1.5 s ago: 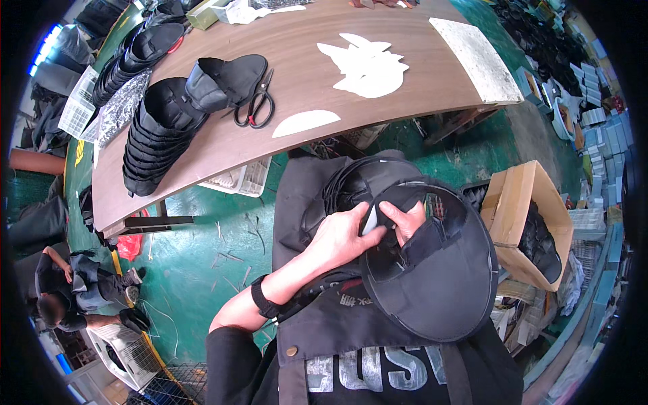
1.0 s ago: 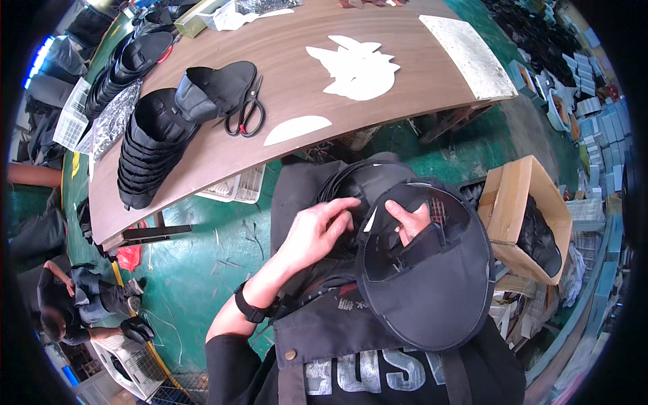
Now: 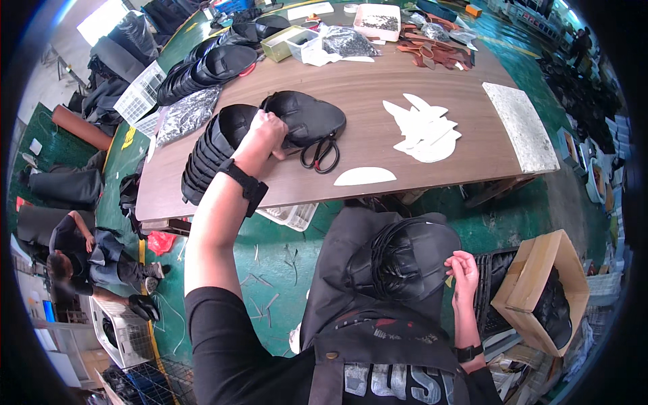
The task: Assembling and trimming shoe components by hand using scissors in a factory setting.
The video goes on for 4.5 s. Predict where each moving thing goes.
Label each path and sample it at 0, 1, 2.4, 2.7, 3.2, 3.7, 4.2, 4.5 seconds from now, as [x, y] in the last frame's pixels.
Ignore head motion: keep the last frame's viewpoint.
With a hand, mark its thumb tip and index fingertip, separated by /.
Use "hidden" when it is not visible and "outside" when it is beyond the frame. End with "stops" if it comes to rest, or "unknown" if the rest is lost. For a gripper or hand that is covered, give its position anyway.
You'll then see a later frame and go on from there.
black shoe upper: [302, 116] [257, 126] stops
black shoe upper: [413, 257] [433, 266] [457, 311] [459, 309] [464, 306] [456, 303] [448, 309] [439, 321]
white crescent insert: [364, 176] [364, 176] [364, 176] [374, 180] [374, 181] [411, 277] [408, 281] [397, 287]
left hand: [279, 152]/[275, 139] [301, 179]/[307, 171] [403, 259]/[392, 265] [366, 194]/[363, 172] [364, 173]/[360, 177] [399, 261]/[390, 262] [402, 260]/[393, 260] [402, 266]/[390, 266]
right hand: [454, 260]/[455, 253] [467, 260]/[469, 249] [422, 274]/[418, 263] [431, 264]/[429, 254] [430, 272]/[431, 260] [425, 274]/[428, 261] [416, 271]/[414, 259] [409, 281]/[406, 269]

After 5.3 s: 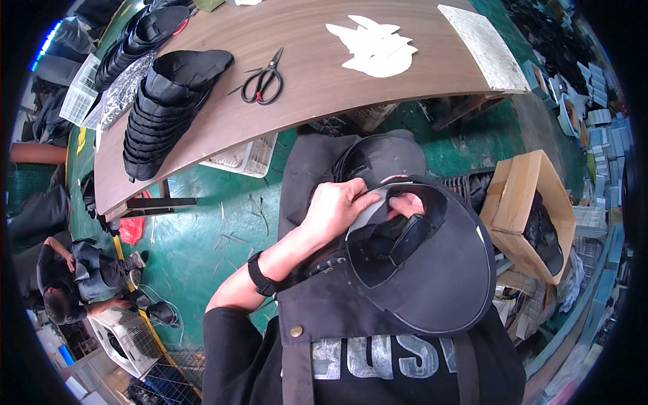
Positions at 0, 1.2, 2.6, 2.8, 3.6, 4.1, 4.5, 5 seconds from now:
black shoe upper: [425, 255] [459, 180] [196, 57] stops
black shoe upper: [383, 158] hidden [411, 168] [416, 171] [428, 248] [459, 223] [465, 213] [464, 216]
left hand: [376, 197]/[360, 196] [373, 194]/[377, 188] [328, 160]/[326, 150] [348, 169]/[351, 171] [390, 199]/[386, 203] [390, 70]/[383, 73] [371, 41]/[363, 37] [350, 57]/[347, 58]
right hand: [381, 206]/[374, 195] [398, 175]/[391, 167] [457, 175]/[453, 152] [469, 194]/[461, 161] [399, 202]/[390, 189] [427, 179]/[424, 168] [426, 176]/[422, 166] [428, 174]/[426, 162]

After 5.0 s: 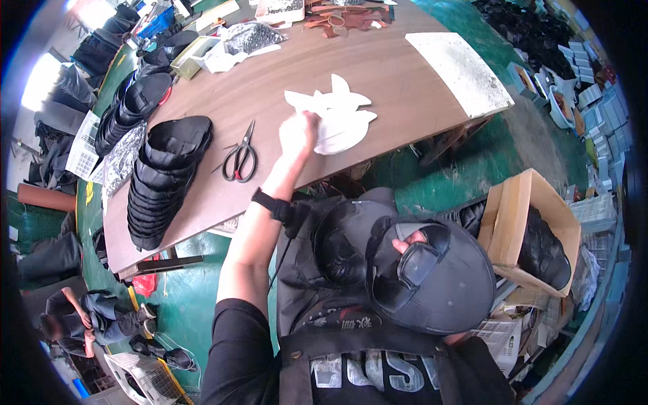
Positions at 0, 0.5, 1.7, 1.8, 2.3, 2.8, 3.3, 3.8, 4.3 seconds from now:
black shoe upper: [431, 276] [423, 279] [385, 297] [392, 308] [423, 290] [422, 232] [177, 142] stops
black shoe upper: [349, 238] [349, 238] [349, 238] [349, 238] [349, 238] [349, 238] [349, 238] [350, 251] [358, 261]
white crescent insert: [322, 132] [366, 254] [344, 265] [346, 268] hidden hidden hidden hidden hidden
left hand: [315, 123]/[314, 123] [357, 254]/[353, 255] [345, 261]/[334, 259] [349, 262]/[340, 261] [366, 268]/[364, 236] [331, 255]/[342, 242] [185, 144]/[169, 153] [293, 234]/[290, 215] [318, 255]/[316, 245]
right hand: [401, 233]/[400, 218] [387, 258]/[382, 239] [370, 261]/[368, 250] [369, 261]/[369, 252] [375, 250]/[373, 237] [386, 237]/[377, 224] [402, 233]/[409, 211] [393, 232]/[395, 225] [416, 246]/[421, 236]

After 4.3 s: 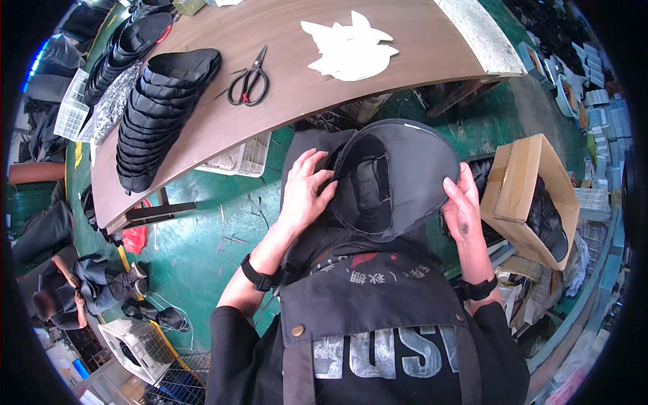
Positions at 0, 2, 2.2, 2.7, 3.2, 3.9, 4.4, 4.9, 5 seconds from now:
black shoe upper: [395, 179] [489, 162] [494, 158] [484, 163] [450, 200] [434, 245] [426, 259] [417, 253] [415, 253]
white crescent insert: hidden hidden [361, 61] [370, 118] [371, 178] [367, 194] [364, 210] [367, 195] [369, 196]
left hand: [333, 186]/[331, 175] [358, 62]/[351, 55] [352, 61]/[347, 61] [368, 109]/[363, 114] [364, 171]/[355, 172] [374, 177]/[361, 173] [376, 190]/[355, 187] [368, 206]/[355, 215] [365, 209]/[344, 211]
right hand: [446, 177]/[449, 168] [418, 167]/[420, 152] [421, 168]/[423, 153] [412, 170]/[416, 149] [402, 186]/[401, 162] [397, 185]/[394, 165] [382, 219]/[379, 217] [384, 208]/[380, 213] [383, 212]/[380, 215]

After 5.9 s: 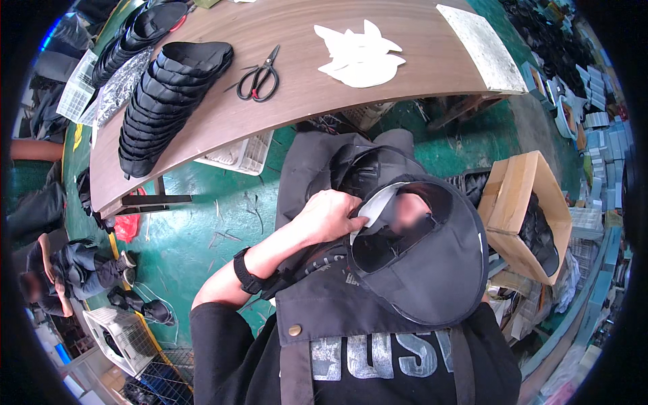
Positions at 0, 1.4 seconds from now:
black shoe upper: [420, 250] [431, 142]
left hand: [366, 223]/[351, 215] [347, 147]/[360, 132]
right hand: [390, 221]/[387, 197] [413, 173]/[406, 168]

